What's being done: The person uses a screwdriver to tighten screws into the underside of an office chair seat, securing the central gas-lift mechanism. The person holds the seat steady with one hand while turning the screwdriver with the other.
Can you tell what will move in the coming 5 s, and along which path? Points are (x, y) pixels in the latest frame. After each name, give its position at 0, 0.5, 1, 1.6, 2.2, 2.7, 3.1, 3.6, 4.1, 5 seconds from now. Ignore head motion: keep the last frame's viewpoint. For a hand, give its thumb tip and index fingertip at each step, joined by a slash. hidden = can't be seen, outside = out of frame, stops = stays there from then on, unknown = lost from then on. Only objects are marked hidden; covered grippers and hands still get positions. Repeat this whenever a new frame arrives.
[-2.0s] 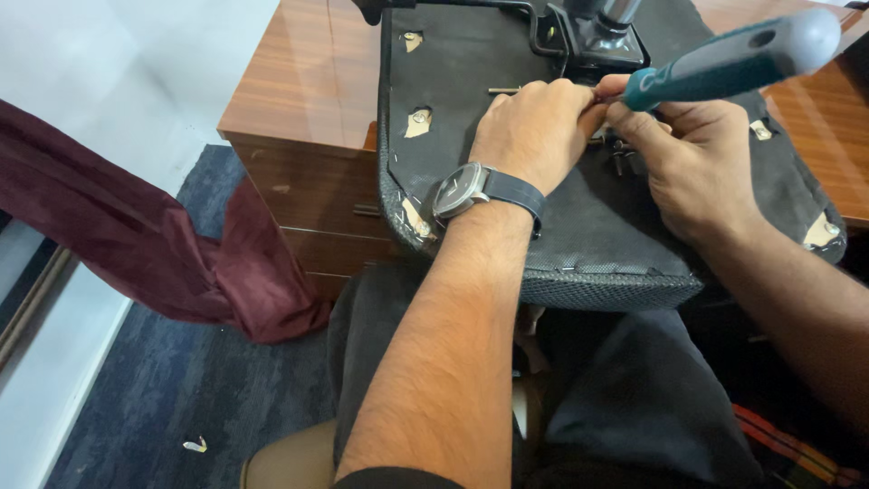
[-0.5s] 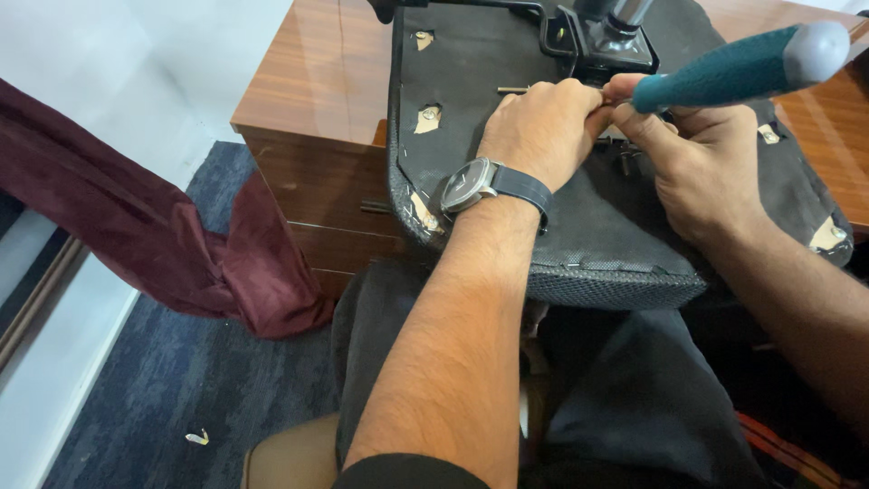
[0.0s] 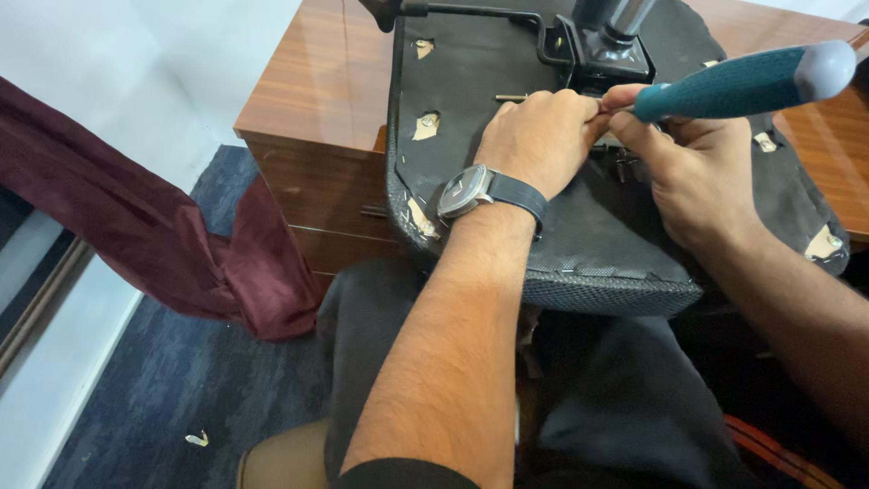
teal and gray screwdriver: (722, 87) (721, 66) (705, 69) (706, 66) (719, 54) (713, 74) (710, 64) (723, 61) (721, 62) (715, 56)
left hand: (610, 114)/(596, 122) (609, 109)/(600, 112) (596, 124)/(596, 113) (607, 116)/(590, 124) (607, 107)/(603, 113) (607, 113)/(597, 115) (612, 109)/(595, 114) (619, 110)/(608, 106) stops
right hand: (620, 121)/(612, 103) (616, 103)/(614, 96) (607, 104)/(605, 98) (613, 111)/(607, 97) (629, 110)/(620, 94) (618, 110)/(608, 96) (618, 108)/(608, 95) (621, 107)/(617, 96) stops

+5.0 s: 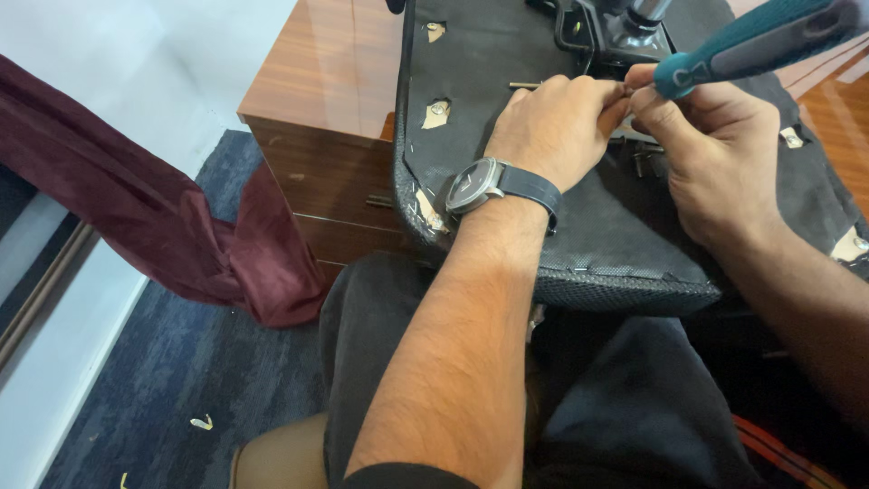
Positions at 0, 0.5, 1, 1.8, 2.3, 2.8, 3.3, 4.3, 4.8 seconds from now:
teal and gray screwdriver: (744, 46) (747, 50) (745, 53) (741, 83) (743, 70) (740, 72) (729, 71) (742, 82) (733, 66)
left hand: (629, 102)/(620, 101) (627, 106)/(622, 102) (625, 103)/(619, 106) (624, 112)/(618, 105) (623, 102)/(612, 105) (622, 107)/(609, 110) (615, 110)/(611, 105) (617, 114)/(613, 108) (620, 108)/(605, 113)
right hand: (646, 97)/(635, 83) (641, 98)/(633, 87) (641, 108)/(638, 90) (623, 104)/(623, 96) (637, 114)/(628, 101) (642, 114)/(630, 101) (633, 110)/(629, 101) (625, 108)/(627, 102) (630, 103)/(616, 92)

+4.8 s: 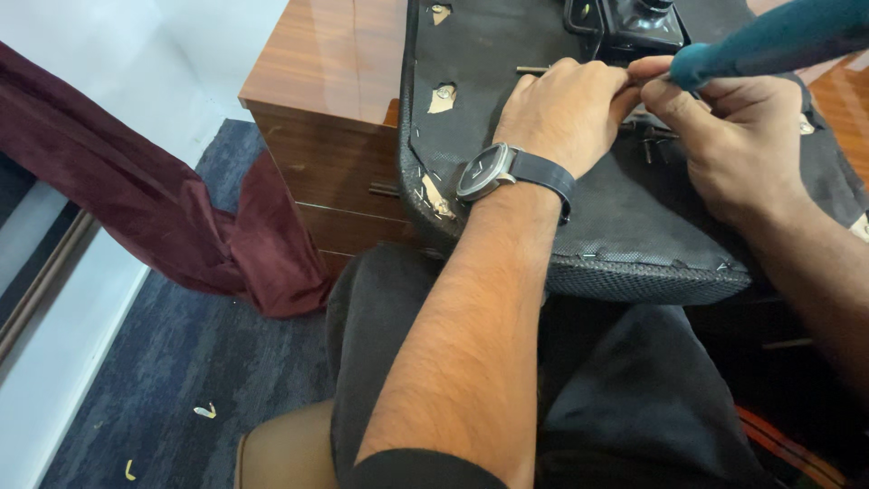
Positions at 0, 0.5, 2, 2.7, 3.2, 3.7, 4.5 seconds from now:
teal and gray screwdriver: (760, 43) (747, 76) (770, 79) (767, 74) (766, 107) (760, 59) (752, 72)
left hand: (637, 90)/(621, 95) (624, 106)/(625, 84) (626, 97)/(629, 90) (631, 96)/(628, 86) (627, 105)/(617, 95) (629, 94)/(624, 90) (629, 94)/(628, 83)
right hand: (650, 83)/(635, 72) (636, 100)/(634, 84) (636, 93)/(643, 88) (647, 98)/(641, 83) (643, 114)/(643, 83) (647, 105)/(642, 84) (644, 101)/(651, 82)

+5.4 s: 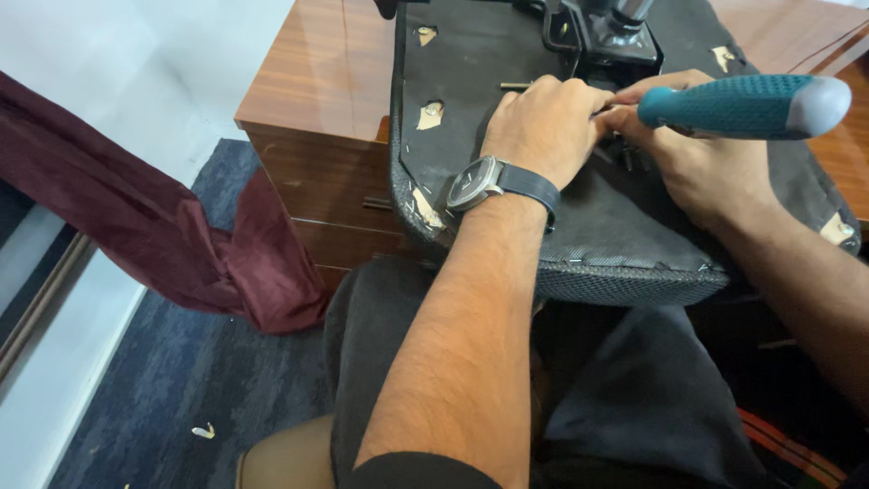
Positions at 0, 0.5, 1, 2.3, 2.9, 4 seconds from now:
teal and gray screwdriver: (725, 107) (736, 91) (734, 77) (743, 82) (761, 83) (783, 92)
right hand: (617, 114)/(628, 101) (626, 118)/(630, 94) (632, 107)/(626, 91) (632, 112)/(628, 90) (642, 109)/(634, 89) (643, 109)/(644, 96)

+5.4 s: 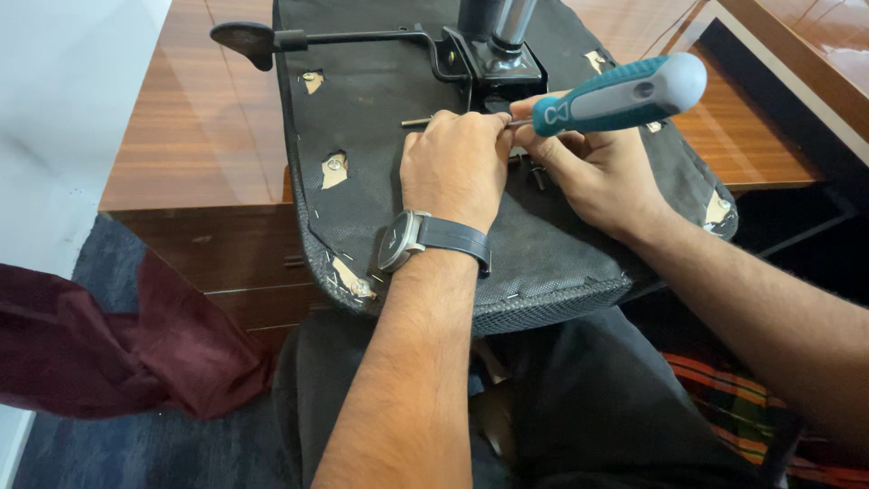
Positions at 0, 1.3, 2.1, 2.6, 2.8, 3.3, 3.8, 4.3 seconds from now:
teal and gray screwdriver: (603, 102) (608, 100) (615, 114) (617, 109) (604, 89) (594, 95) (608, 100) (604, 94)
left hand: (512, 131)/(508, 117) (512, 131)/(510, 118) (510, 136)/(509, 125) (509, 134)/(507, 123) (511, 129)/(505, 121) (505, 126)/(501, 124) (508, 133)/(498, 132) (508, 132)/(500, 120)

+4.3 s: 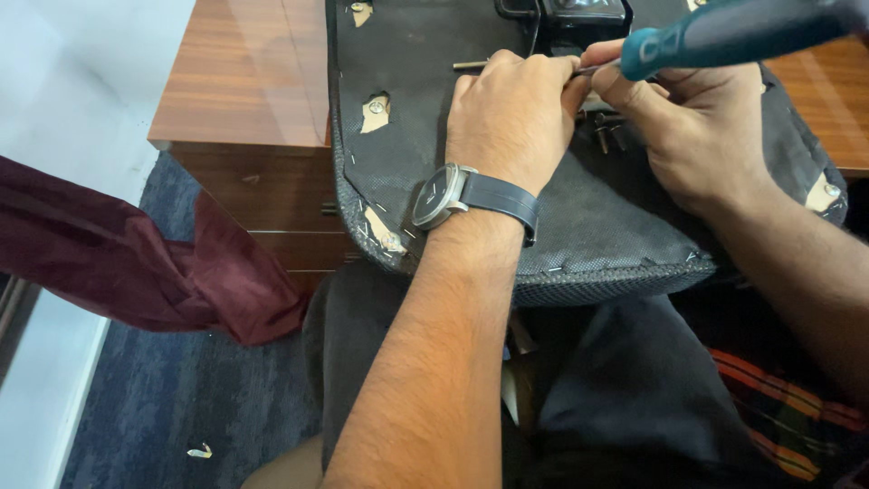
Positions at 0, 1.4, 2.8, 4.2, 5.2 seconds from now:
teal and gray screwdriver: (722, 34) (715, 54) (650, 74) (678, 117) (688, 115)
left hand: (587, 82)/(578, 69) (584, 86)/(574, 74) (557, 92)/(560, 83) (573, 94)/(574, 72) (591, 106)/(586, 83)
right hand: (602, 76)/(590, 65) (588, 76)/(583, 59) (583, 102)/(578, 75) (625, 146)/(633, 71) (664, 135)/(710, 79)

